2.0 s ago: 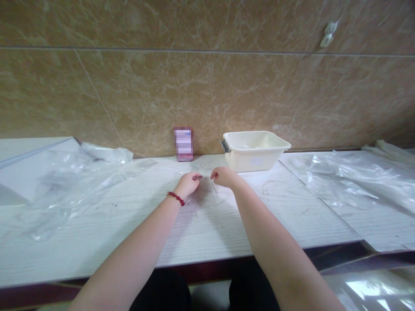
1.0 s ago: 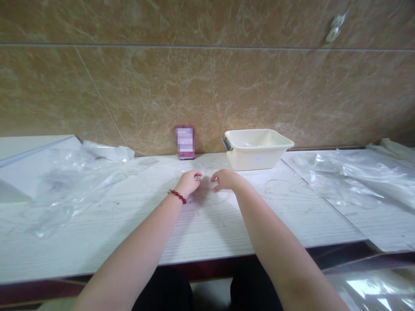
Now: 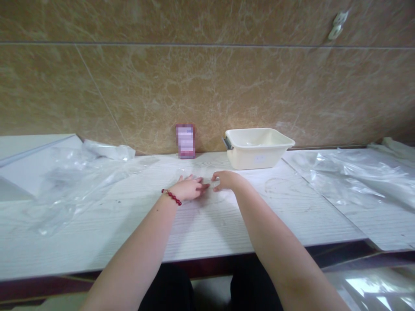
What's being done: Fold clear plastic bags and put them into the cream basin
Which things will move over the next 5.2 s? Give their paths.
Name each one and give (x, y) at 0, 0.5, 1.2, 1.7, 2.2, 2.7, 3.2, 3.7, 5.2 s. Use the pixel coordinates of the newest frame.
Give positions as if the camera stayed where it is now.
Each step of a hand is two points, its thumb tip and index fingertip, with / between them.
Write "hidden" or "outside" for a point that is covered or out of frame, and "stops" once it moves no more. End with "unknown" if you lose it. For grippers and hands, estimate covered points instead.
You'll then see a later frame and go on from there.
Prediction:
clear plastic bag: (206, 186) (205, 186) (202, 189) (196, 200) (194, 201) (196, 198) (196, 184) (192, 172) (198, 178)
left hand: (203, 192)/(207, 191) (201, 190)/(205, 188) (203, 176)/(208, 174) (180, 179)/(186, 179) (191, 186)/(199, 183) (196, 193)/(203, 189) (196, 193)/(204, 190) (172, 172)/(189, 169) (181, 175)/(182, 170)
right hand: (215, 193)/(212, 182) (219, 196)/(213, 181) (218, 196)/(212, 182) (219, 196)/(214, 177) (222, 234)/(216, 227) (220, 216)/(216, 216) (214, 176)/(211, 175) (208, 159)/(209, 160) (216, 164)/(216, 167)

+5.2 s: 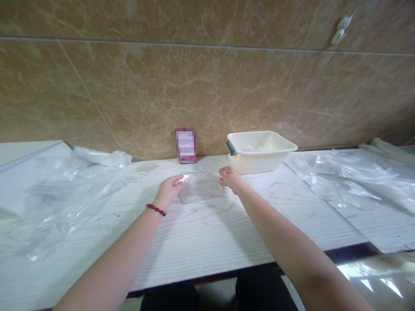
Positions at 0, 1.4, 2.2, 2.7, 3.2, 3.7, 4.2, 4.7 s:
left hand: (184, 183)/(184, 177) (177, 184)/(175, 176) (185, 187)/(186, 178) (188, 185)/(187, 177) (202, 193)/(202, 182) (206, 202)/(210, 192) (202, 195)/(203, 187) (202, 194)/(202, 183)
right hand: (220, 170)/(219, 172) (218, 182)/(216, 174) (215, 181)/(217, 174) (216, 181)/(214, 175) (216, 184)/(212, 176) (220, 181)/(217, 177) (208, 186)/(204, 180) (208, 189)/(207, 180)

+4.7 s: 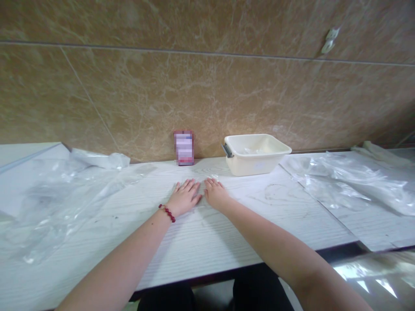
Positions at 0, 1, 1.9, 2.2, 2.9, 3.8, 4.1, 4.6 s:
clear plastic bag: (202, 188) (204, 191) (195, 184) (197, 191) (201, 191) (201, 179) (202, 178) (200, 182)
left hand: (200, 196)/(200, 184) (201, 198)/(197, 182) (182, 180)/(188, 174) (186, 184)/(191, 178) (184, 182)/(191, 178) (188, 185)/(189, 178) (191, 188)/(190, 178) (194, 194)/(194, 178)
right hand: (206, 190)/(205, 181) (225, 202)/(223, 201) (215, 170)/(203, 182) (208, 183)/(206, 182) (212, 183)/(212, 185) (207, 184)/(207, 177) (208, 184)/(211, 171) (211, 180)/(216, 164)

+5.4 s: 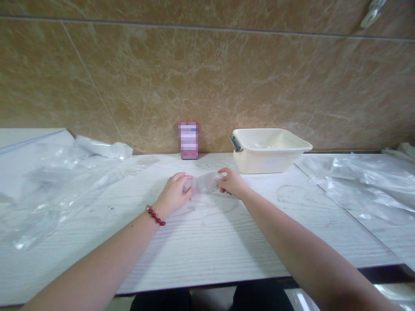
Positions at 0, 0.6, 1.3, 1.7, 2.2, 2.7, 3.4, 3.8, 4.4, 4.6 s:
left hand: (195, 186)/(195, 179) (203, 193)/(204, 180) (199, 192)/(202, 182) (201, 192)/(202, 180) (196, 189)/(196, 179) (192, 185)/(190, 177) (194, 187)/(193, 182) (198, 185)/(194, 177) (200, 181)/(198, 180) (203, 186)/(200, 179)
right hand: (218, 184)/(218, 174) (217, 183)/(217, 174) (200, 187)/(199, 177) (207, 185)/(206, 174) (225, 173)/(226, 170) (222, 180)/(223, 181) (223, 179)/(223, 174) (218, 174)/(218, 173) (209, 178)/(208, 181) (208, 179)/(210, 180)

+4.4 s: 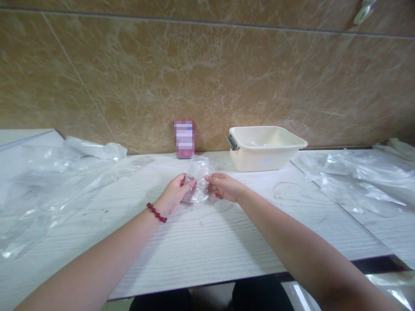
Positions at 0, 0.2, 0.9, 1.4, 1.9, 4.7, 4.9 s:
clear plastic bag: (198, 180) (199, 177) (206, 168) (209, 162) (257, 107) hidden hidden
right hand: (205, 177)/(205, 181) (205, 179)/(207, 179) (212, 169)/(213, 169) (217, 162)/(218, 163) (266, 108)/(266, 108) unknown

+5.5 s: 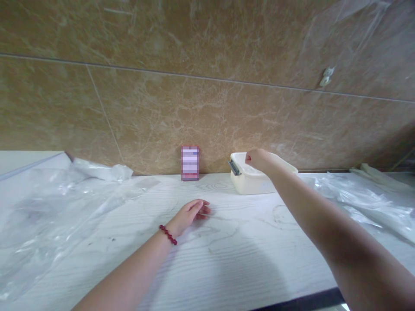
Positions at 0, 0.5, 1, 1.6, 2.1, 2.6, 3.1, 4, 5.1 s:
clear plastic bag: (137, 187) (137, 187) (137, 187) (137, 187) (137, 191) (143, 183) (177, 197) (185, 191) (210, 211)
left hand: (203, 203)/(208, 206) (200, 205)/(204, 201) (196, 211)/(201, 213) (193, 202)/(192, 209) (131, 198)/(135, 191) (133, 184)/(133, 195) (157, 181)/(159, 196) (172, 188)/(173, 188) (200, 190)/(196, 186)
right hand: (247, 163)/(247, 165) (203, 216)/(202, 215) (189, 240)/(191, 245) (195, 215)/(192, 225) (195, 209)/(194, 215) (195, 207)/(195, 213) (188, 209)/(185, 201) (204, 189)/(202, 188) (219, 179)/(213, 179)

